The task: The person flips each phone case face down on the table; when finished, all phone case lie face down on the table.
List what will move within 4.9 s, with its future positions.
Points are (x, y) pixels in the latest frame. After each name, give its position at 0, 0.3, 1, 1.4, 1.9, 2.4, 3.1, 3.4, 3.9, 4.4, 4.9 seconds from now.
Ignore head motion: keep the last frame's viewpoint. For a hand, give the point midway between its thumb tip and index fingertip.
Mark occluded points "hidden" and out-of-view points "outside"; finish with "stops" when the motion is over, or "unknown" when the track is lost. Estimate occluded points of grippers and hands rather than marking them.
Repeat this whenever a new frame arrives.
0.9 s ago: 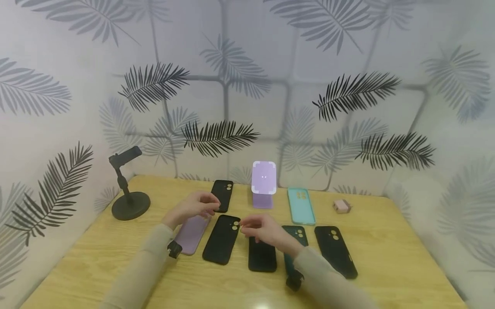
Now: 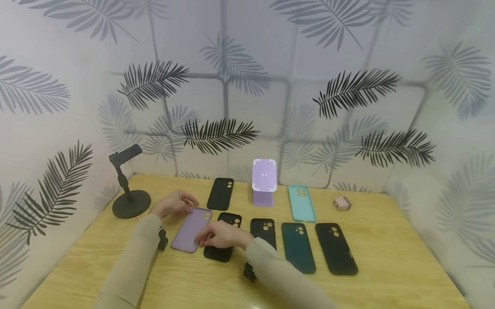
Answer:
left hand: (201, 203) (199, 204) (203, 196) (206, 194) (201, 207) (201, 210) (203, 203) (210, 194) (215, 193) (219, 189) (224, 187)
right hand: (205, 235) (208, 233) (199, 228) (198, 226) (202, 223) (201, 228) (213, 214) (223, 204) (232, 201) (232, 199) (229, 187)

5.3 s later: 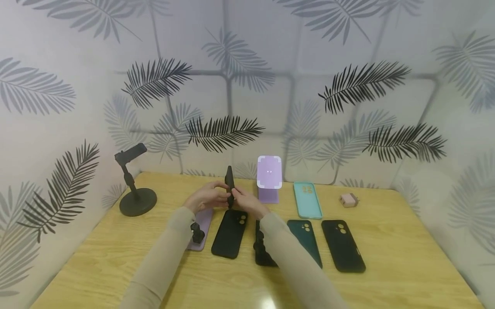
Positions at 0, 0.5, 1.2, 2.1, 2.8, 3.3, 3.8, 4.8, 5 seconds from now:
left hand: (232, 188) (228, 189) (222, 188) (228, 206) (228, 206) (229, 198) (237, 200) (233, 211) (231, 210)
right hand: (233, 185) (240, 191) (239, 198) (247, 207) (243, 214) (235, 214) (231, 212) (243, 218) (243, 220)

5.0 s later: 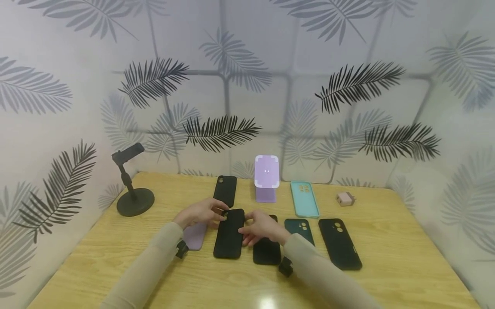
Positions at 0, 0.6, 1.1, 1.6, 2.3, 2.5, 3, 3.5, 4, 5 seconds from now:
black phone case: (267, 242) (267, 242) (267, 242) (264, 239) (259, 233) (263, 234) (267, 234) (266, 238) (265, 240) (266, 245)
left hand: (229, 210) (229, 201) (246, 206) (252, 208) (261, 205) (263, 210) (261, 213) (259, 213) (259, 213) (281, 215)
right hand: (241, 220) (248, 220) (274, 218) (276, 221) (262, 216) (261, 216) (271, 212) (272, 221) (274, 222) (310, 228)

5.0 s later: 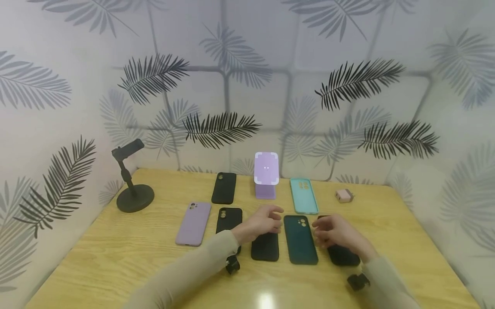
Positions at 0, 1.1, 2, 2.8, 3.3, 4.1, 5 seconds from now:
left hand: (281, 212) (288, 214) (289, 211) (295, 212) (297, 217) (292, 217) (287, 218)
right hand: (309, 224) (307, 227) (298, 224) (297, 218) (302, 219) (306, 220) (306, 225)

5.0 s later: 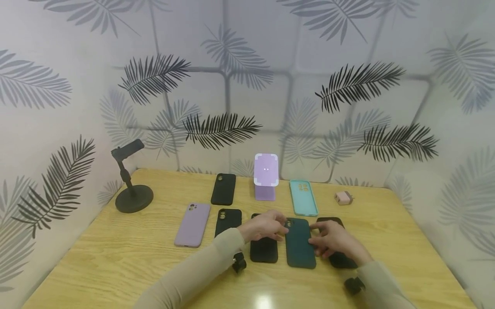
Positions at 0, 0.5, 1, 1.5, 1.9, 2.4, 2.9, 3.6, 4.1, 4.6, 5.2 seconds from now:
left hand: (286, 220) (287, 213) (291, 201) (290, 198) (290, 200) (290, 198) (293, 198) (292, 193) (296, 189) (299, 190) (300, 195)
right hand: (305, 227) (308, 220) (311, 206) (313, 199) (313, 200) (311, 202) (309, 201) (305, 198) (301, 194) (300, 192) (304, 190)

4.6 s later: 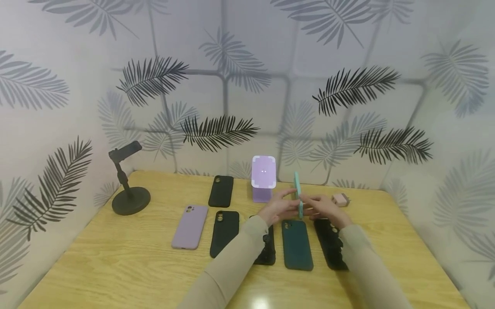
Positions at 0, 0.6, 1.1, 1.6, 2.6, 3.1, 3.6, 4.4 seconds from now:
left hand: (296, 192) (297, 197) (293, 199) (290, 200) (296, 202) (309, 219) (312, 224) (319, 222)
right hand: (298, 194) (302, 192) (306, 191) (309, 199) (316, 201) (330, 220) (336, 230) (330, 229)

